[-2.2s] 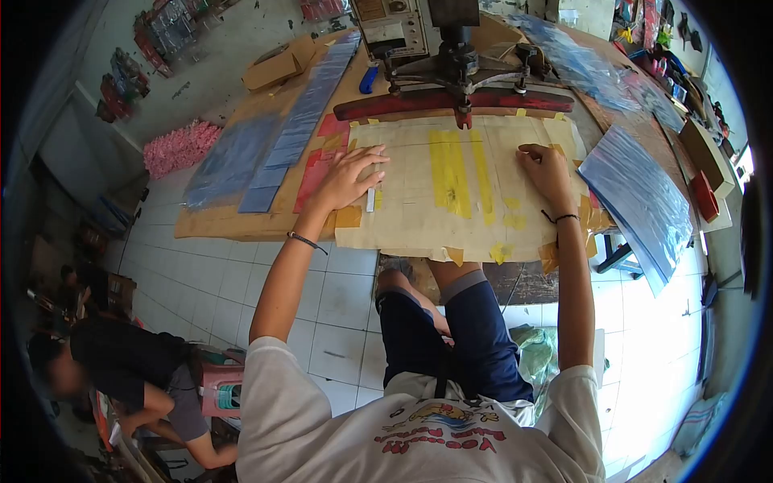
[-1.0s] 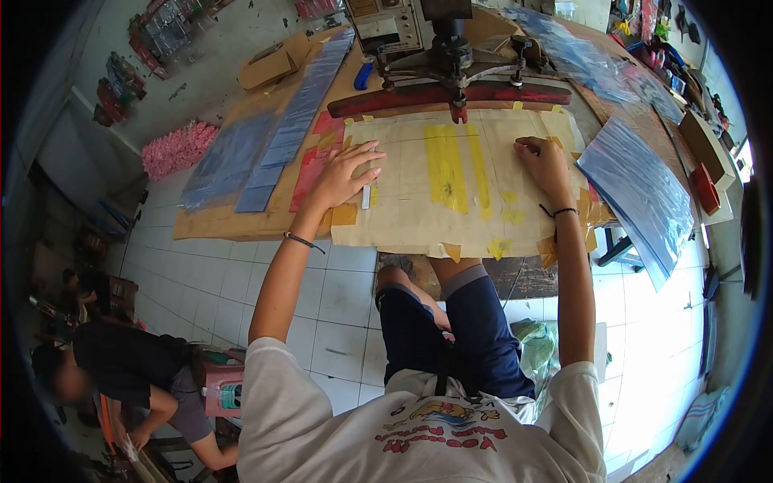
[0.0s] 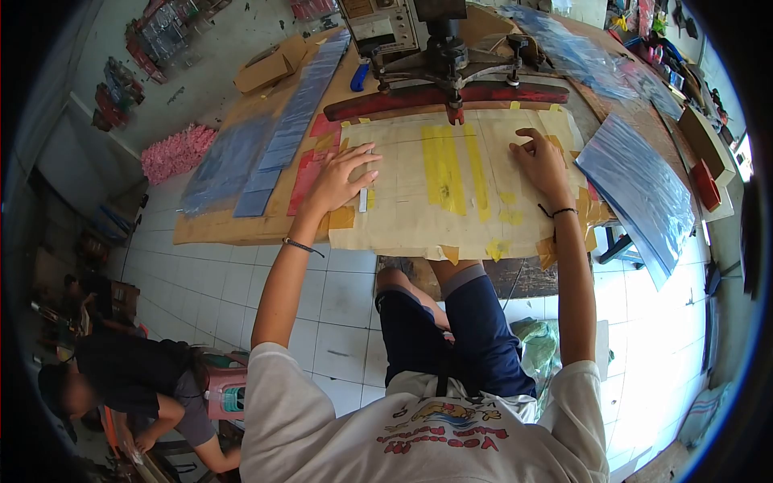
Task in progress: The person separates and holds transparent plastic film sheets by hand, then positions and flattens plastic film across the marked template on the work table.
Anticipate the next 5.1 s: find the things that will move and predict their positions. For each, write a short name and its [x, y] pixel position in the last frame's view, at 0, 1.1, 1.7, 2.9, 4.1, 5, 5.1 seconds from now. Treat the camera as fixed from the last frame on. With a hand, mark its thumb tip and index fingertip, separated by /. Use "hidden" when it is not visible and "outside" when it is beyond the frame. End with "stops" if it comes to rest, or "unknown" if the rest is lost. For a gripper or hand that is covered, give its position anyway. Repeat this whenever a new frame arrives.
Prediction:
transparent plastic film sheet: [447, 168] [464, 170] [572, 68] [408, 34] [407, 34] [401, 34] [400, 34]
left hand: [376, 176]/[378, 159] [377, 169]/[383, 142] [536, 25]/[519, 12] [315, 13]/[309, 21] [315, 7]/[308, 16] [311, 12]/[303, 24] [310, 12]/[302, 24]
right hand: [515, 146]/[521, 134] [534, 190]/[532, 165] [634, 51]/[623, 45] [489, 0]/[496, 19] outside outside outside

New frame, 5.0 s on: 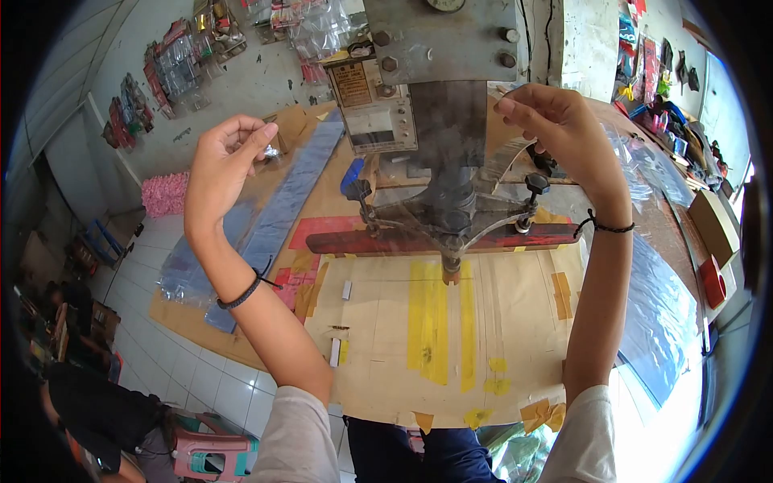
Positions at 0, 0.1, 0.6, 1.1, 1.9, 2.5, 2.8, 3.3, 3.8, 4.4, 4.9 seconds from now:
transparent plastic film sheet: [391, 174] [390, 174] [390, 174] [400, 173] [444, 171] [456, 171] [445, 171] [439, 173] [414, 175] stops
left hand: [275, 126]/[269, 137] [274, 126]/[268, 137] [274, 123]/[267, 130] [282, 121]/[276, 130] [340, 110]/[333, 119] [355, 106]/[345, 115] [338, 101]/[327, 113] [328, 103]/[322, 111] [294, 101]/[291, 110] [290, 107]/[288, 115] [288, 106]/[283, 115]
right hand: [503, 105]/[505, 110] [502, 105]/[504, 110] [502, 106]/[503, 109] [515, 103]/[513, 110] [566, 106]/[559, 112] [577, 104]/[571, 112] [567, 107]/[561, 118] [560, 108]/[555, 117] [534, 113]/[532, 121] stops

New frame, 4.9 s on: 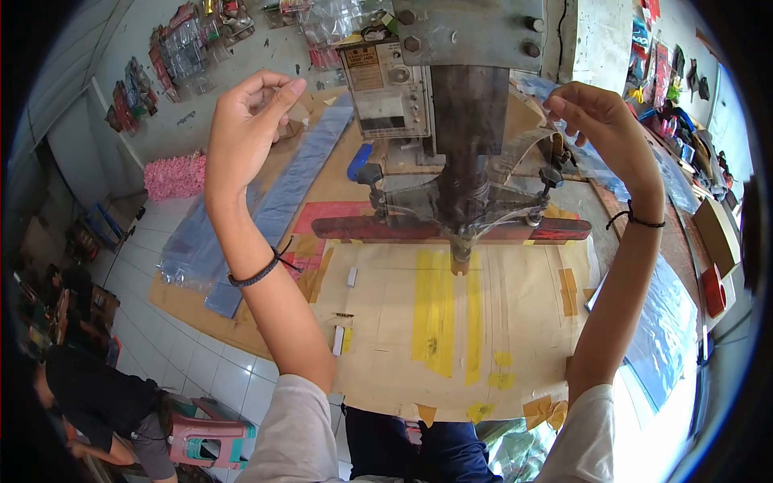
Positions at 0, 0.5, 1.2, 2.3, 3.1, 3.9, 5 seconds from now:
transparent plastic film sheet: [425, 159] [427, 172] [426, 165] [409, 150] [431, 143] [423, 155] [416, 146]
left hand: [301, 82]/[296, 93] [302, 97]/[297, 102] [290, 83]/[287, 91] [191, 65]/[193, 117] [200, 59]/[210, 100] [228, 61]/[228, 104] [253, 53]/[251, 91]
right hand: [551, 101]/[548, 112] [550, 110]/[547, 116] [554, 106]/[550, 114] [617, 104]/[604, 112] [617, 110]/[602, 116] [600, 104]/[589, 112] [565, 54]/[561, 56]

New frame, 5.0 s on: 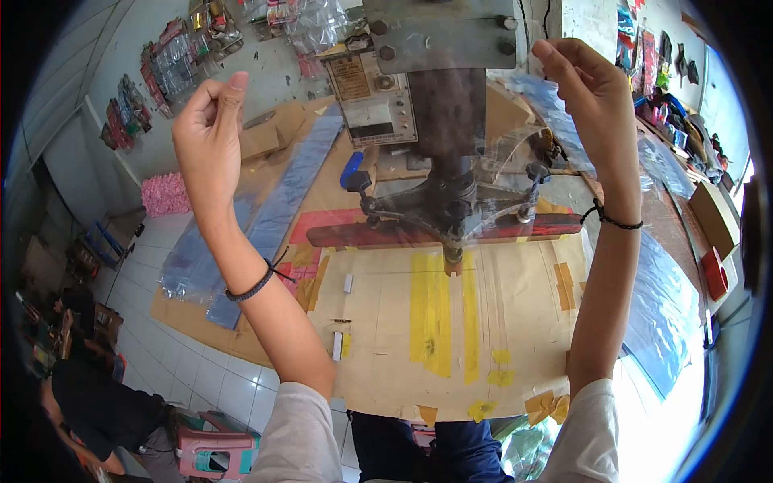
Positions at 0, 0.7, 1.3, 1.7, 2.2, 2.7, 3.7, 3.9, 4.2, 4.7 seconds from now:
transparent plastic film sheet: [396, 152] [405, 144] [419, 142] [418, 146] [418, 145] [415, 145] [490, 140] stops
left hand: [237, 73]/[237, 109] [251, 69]/[248, 108] [266, 69]/[257, 108] [270, 68]/[260, 105] [272, 63]/[260, 102] [260, 58]/[252, 96] [339, 85]/[322, 86] [333, 71]/[326, 69] [329, 60]/[324, 56] [328, 54]/[315, 66]
right hand: [539, 49]/[537, 51] [546, 52]/[544, 59] [571, 62]/[564, 68] [568, 64]/[562, 69] [570, 65]/[562, 72] [567, 66]/[562, 75] [632, 58]/[622, 54] [631, 56]/[623, 55] [637, 60]/[631, 55] [631, 65]/[623, 63]

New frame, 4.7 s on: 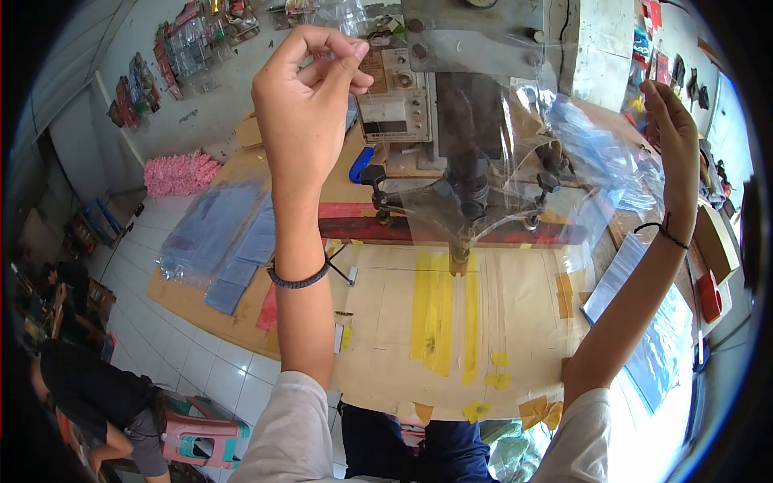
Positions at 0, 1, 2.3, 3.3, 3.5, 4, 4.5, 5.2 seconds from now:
transparent plastic film sheet: [510, 145] [494, 143] [473, 136] [456, 131] [450, 127] [444, 127] [453, 122] [451, 124]
left hand: [364, 45]/[350, 55] [314, 32]/[296, 58] [293, 33]/[270, 74] [226, 29]/[215, 98] [215, 32]/[206, 105] [212, 36]/[201, 103] [215, 36]/[202, 108] [215, 34]/[206, 108]
right hand: [646, 87]/[638, 85] [650, 84]/[639, 76] [642, 74]/[630, 73] [649, 72]/[634, 67] [647, 68]/[632, 64] [650, 69]/[634, 64] stops

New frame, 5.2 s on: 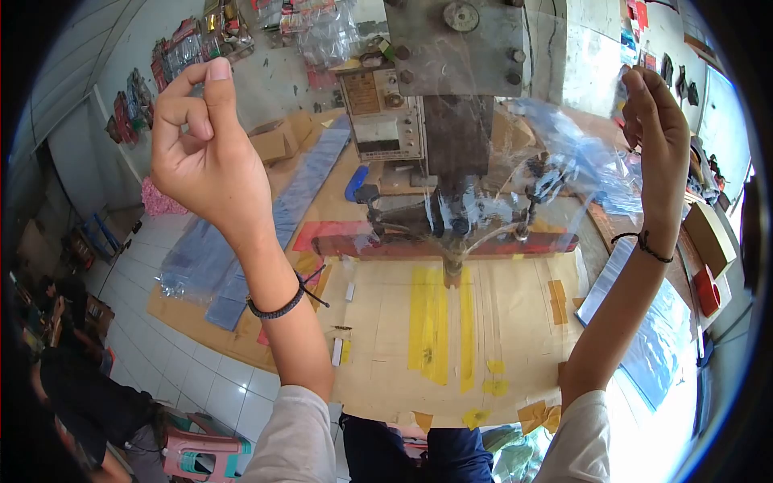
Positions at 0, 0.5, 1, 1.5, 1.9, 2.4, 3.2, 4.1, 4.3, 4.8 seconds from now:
right hand: [631, 78]/[617, 74] [634, 82]/[619, 79] [639, 92]/[624, 86] stops

